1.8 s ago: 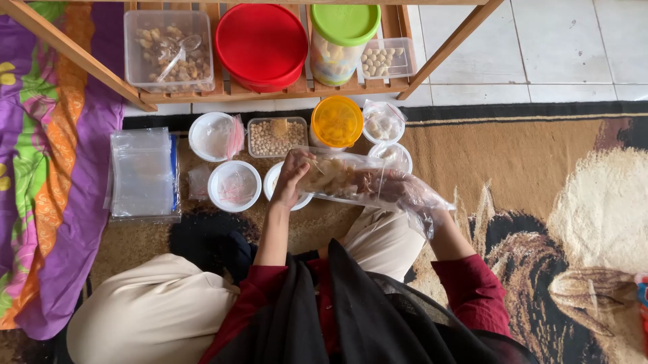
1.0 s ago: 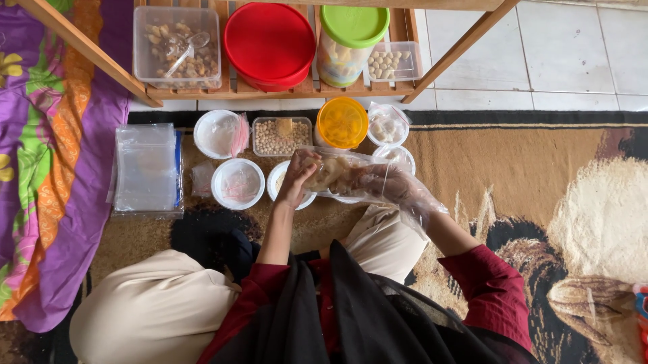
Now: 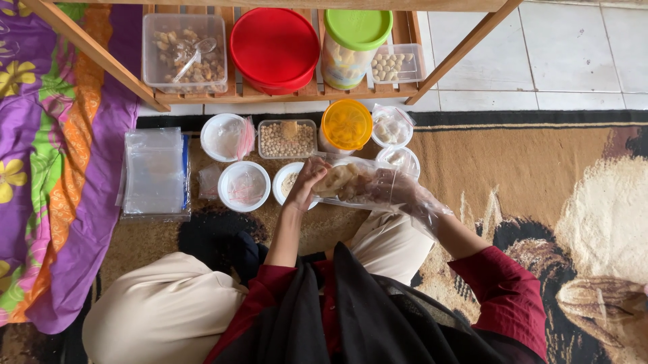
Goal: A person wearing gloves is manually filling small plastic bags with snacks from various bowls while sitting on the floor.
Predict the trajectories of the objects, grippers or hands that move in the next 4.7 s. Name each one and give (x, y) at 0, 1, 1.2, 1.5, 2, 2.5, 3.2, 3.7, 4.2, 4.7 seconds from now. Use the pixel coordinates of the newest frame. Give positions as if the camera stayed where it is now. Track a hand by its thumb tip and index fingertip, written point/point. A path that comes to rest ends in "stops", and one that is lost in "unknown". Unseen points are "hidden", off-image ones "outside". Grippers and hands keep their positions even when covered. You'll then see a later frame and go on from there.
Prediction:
clear zip bag of snacks: (350, 183) (352, 188) (353, 189) (352, 187) (351, 186) (341, 182) (339, 177) (297, 165) (214, 163) (226, 160)
left hand: (327, 169)/(324, 164) (326, 175)/(322, 170) (331, 182)/(326, 172) (320, 169)/(321, 167) (317, 168)/(321, 170) (304, 165)/(308, 165) (303, 163)/(306, 162) (269, 159)/(278, 160) (182, 174)/(199, 162) (192, 167)/(213, 157)
right hand: (347, 176)/(351, 173) (366, 192)/(366, 187) (369, 195)/(370, 190) (365, 191)/(364, 180) (377, 182)/(363, 168) (388, 189)/(371, 179) (377, 171)/(369, 161) (357, 139)/(341, 135) (282, 139)/(297, 141) (287, 137)/(290, 135)

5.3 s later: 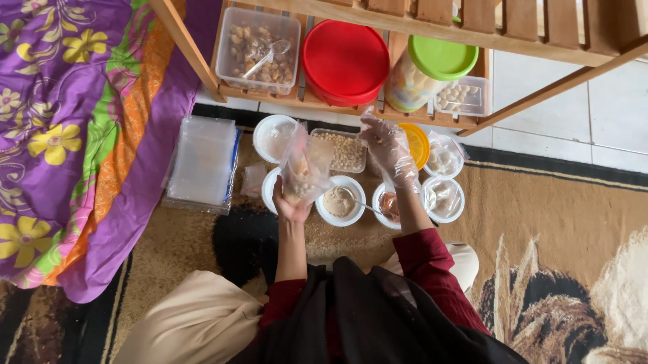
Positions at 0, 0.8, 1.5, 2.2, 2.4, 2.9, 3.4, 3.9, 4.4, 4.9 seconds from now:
clear zip bag of snacks: (304, 167) (370, 188) (385, 208) (400, 210) (401, 217) (396, 226) (402, 238) (392, 230) (390, 190) (399, 192)
small sachet of beige seasoning: (367, 136) (424, 170) (430, 188) (435, 176) (434, 185) (430, 193) (431, 190) (426, 194) (518, 197) (487, 211)
left hand: (277, 174)/(293, 168) (351, 177)/(369, 172) (376, 178)/(395, 175) (373, 184)/(389, 186) (374, 185)/(392, 185) (370, 188)/(384, 194) (390, 184)/(407, 196) (370, 184)/(384, 194) (359, 177)/(375, 170) (365, 175)/(372, 165)
right hand: (363, 134)/(358, 119) (418, 157)/(420, 159) (441, 180)/(442, 167) (426, 185)/(423, 167) (432, 190)/(430, 174) (421, 198)/(421, 184) (421, 193)/(430, 175) (419, 191)/(425, 173) (532, 200)/(529, 198) (486, 217)/(481, 207)

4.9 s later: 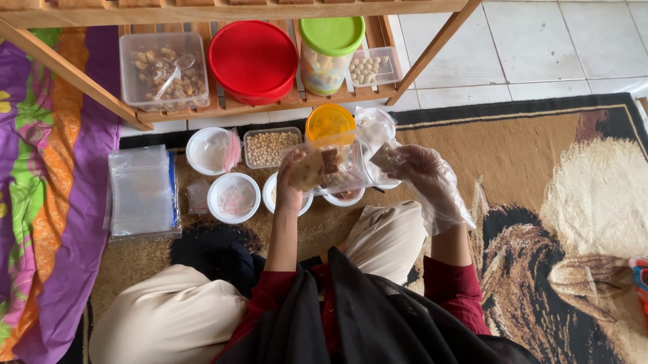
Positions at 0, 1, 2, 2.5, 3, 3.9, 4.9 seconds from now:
clear zip bag of snacks: (329, 168) (341, 177) (346, 181) (343, 180) (341, 181) (345, 179) (349, 178)
small sachet of beige seasoning: (385, 159) (362, 178) hidden hidden hidden hidden hidden
left hand: (291, 160)/(297, 150) (301, 166)/(304, 151) (305, 168)/(309, 155) (301, 169)/(304, 156) (297, 166)/(301, 156) (305, 168)/(309, 156) (306, 167)/(312, 157)
right hand: (389, 165)/(383, 158) (367, 175)/(361, 168) (368, 187)/(362, 176) (355, 184)/(354, 175) (368, 185)/(363, 179) (371, 171)/(367, 172) (369, 191)/(358, 171)

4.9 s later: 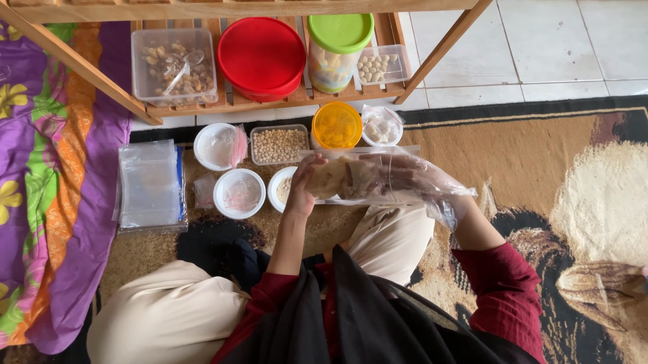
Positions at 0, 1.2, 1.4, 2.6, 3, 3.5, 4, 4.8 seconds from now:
clear zip bag of snacks: (354, 177) (363, 177) (357, 185) (355, 197) (356, 199) (358, 201) (363, 206) (354, 199)
left hand: (312, 165)/(318, 155) (309, 179)/(307, 145) (348, 199)/(346, 155) (357, 186)/(359, 184) (344, 179)/(349, 175) (346, 180)/(348, 177) (354, 187)/(357, 183) (358, 192)/(363, 184)
right hand: (373, 190)/(363, 170) (392, 182)/(394, 182) (385, 188)/(384, 191) (377, 185)/(376, 187) (375, 180)/(382, 171) (383, 173)/(387, 173) (375, 182)/(379, 181) (371, 186)/(379, 188)

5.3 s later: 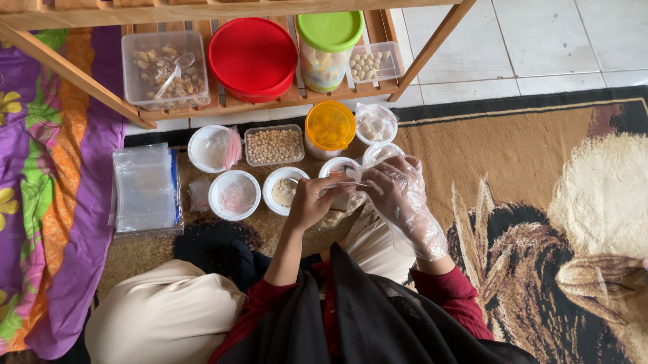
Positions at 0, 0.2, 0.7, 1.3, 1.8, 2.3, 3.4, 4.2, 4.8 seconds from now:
clear zip bag of snacks: (344, 197) (343, 202) (336, 198) (336, 185) (339, 187) (340, 189) (330, 189) (352, 178) (371, 125)
left hand: (347, 186)/(354, 179) (351, 186)/(352, 181) (339, 174)/(335, 174) (330, 174)/(328, 171) (337, 179)/(333, 173) (337, 180)/(334, 176) (324, 174)/(326, 179) (286, 161)/(297, 163) (278, 173)/(274, 166)
right hand: (352, 181)/(363, 183) (358, 180)/(369, 187) (351, 170)/(350, 174) (347, 178)/(350, 176) (353, 178)/(357, 175) (341, 181)/(347, 181) (337, 175)/(338, 180) (397, 163)/(397, 158) (419, 103)/(421, 95)

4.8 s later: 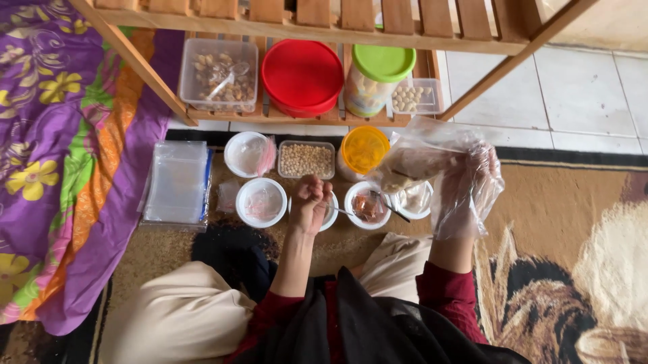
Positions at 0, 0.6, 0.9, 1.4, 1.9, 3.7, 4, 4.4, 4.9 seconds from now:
clear zip bag of snacks: (425, 160) outside outside outside outside hidden hidden hidden hidden
left hand: (321, 191)/(317, 183) (276, 158)/(283, 159) (273, 151)/(270, 148) (261, 151)/(270, 155) (269, 155)/(277, 149) unknown
right hand: (478, 147)/(480, 139) outside outside outside outside (266, 193)/(270, 182) (276, 189)/(273, 179) (297, 195)/(315, 174) (350, 182)/(349, 191)

